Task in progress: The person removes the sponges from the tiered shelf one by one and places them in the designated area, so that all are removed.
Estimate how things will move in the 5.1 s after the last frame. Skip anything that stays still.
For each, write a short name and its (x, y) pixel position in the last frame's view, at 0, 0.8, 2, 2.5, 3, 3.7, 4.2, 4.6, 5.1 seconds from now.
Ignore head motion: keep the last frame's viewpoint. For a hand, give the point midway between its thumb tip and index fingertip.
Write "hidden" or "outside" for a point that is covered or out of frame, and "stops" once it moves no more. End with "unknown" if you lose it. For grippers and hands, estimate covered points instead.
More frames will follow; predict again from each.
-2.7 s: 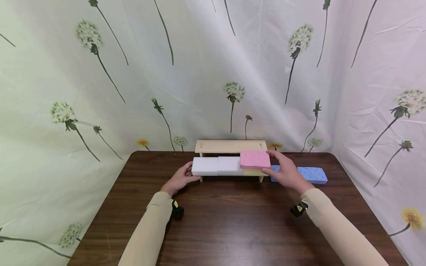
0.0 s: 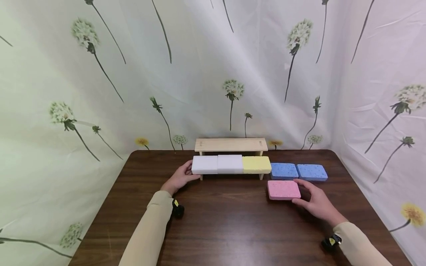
right hand: (284, 189) (288, 188) (289, 188) (289, 187) (289, 185) (275, 173) (265, 167) (260, 166) (258, 164)

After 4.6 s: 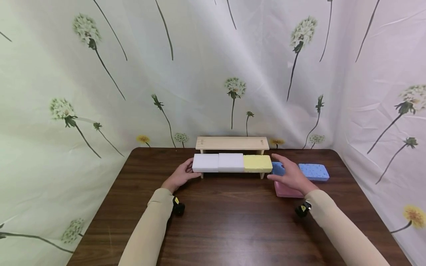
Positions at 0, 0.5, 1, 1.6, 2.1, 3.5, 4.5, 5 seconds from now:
yellow sponge: (258, 163) (258, 163) (258, 163) (258, 163) (258, 164) (264, 165) (274, 168) (277, 170)
right hand: (261, 165) (259, 163) (257, 162) (257, 163) (257, 163) (263, 164) (273, 168) (277, 170)

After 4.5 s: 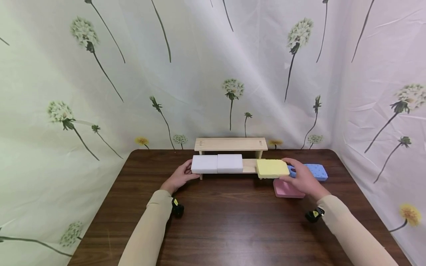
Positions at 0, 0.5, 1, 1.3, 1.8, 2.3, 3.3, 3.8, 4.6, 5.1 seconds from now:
yellow sponge: (272, 168) (276, 171) (280, 173) (284, 174) (288, 176) (293, 178) (305, 180) (313, 181) (321, 185) (321, 188)
right hand: (272, 168) (276, 171) (280, 172) (283, 174) (288, 176) (293, 178) (305, 180) (314, 182) (321, 186) (321, 188)

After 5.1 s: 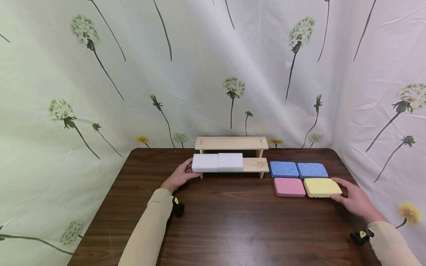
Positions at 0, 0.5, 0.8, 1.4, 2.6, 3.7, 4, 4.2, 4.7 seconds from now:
right hand: (322, 187) (322, 189) (320, 190) (320, 189) (292, 169) (255, 163) (248, 163) (244, 162) (237, 162)

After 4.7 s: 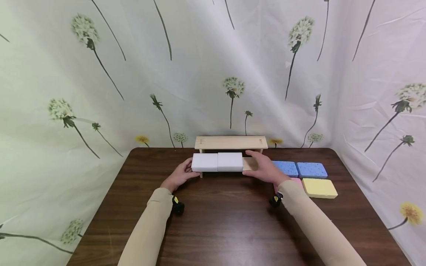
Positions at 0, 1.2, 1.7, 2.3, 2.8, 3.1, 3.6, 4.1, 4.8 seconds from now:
white sponge: (230, 162) (231, 162) (231, 162) (235, 163) (240, 165) (244, 166) (253, 170) (260, 173) (271, 179)
right hand: (236, 161) (231, 160) (232, 160) (236, 162) (240, 165) (244, 166) (253, 169) (260, 173) (272, 179)

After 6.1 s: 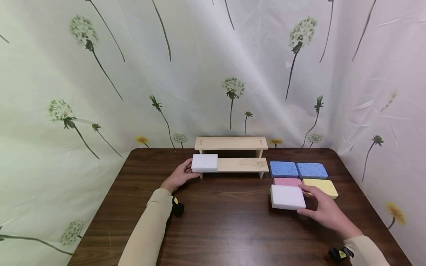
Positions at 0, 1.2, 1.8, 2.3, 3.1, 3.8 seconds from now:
white sponge: (288, 197) (293, 206) stops
right hand: (289, 196) (294, 206) (295, 207) (295, 207) (284, 191) (255, 173)

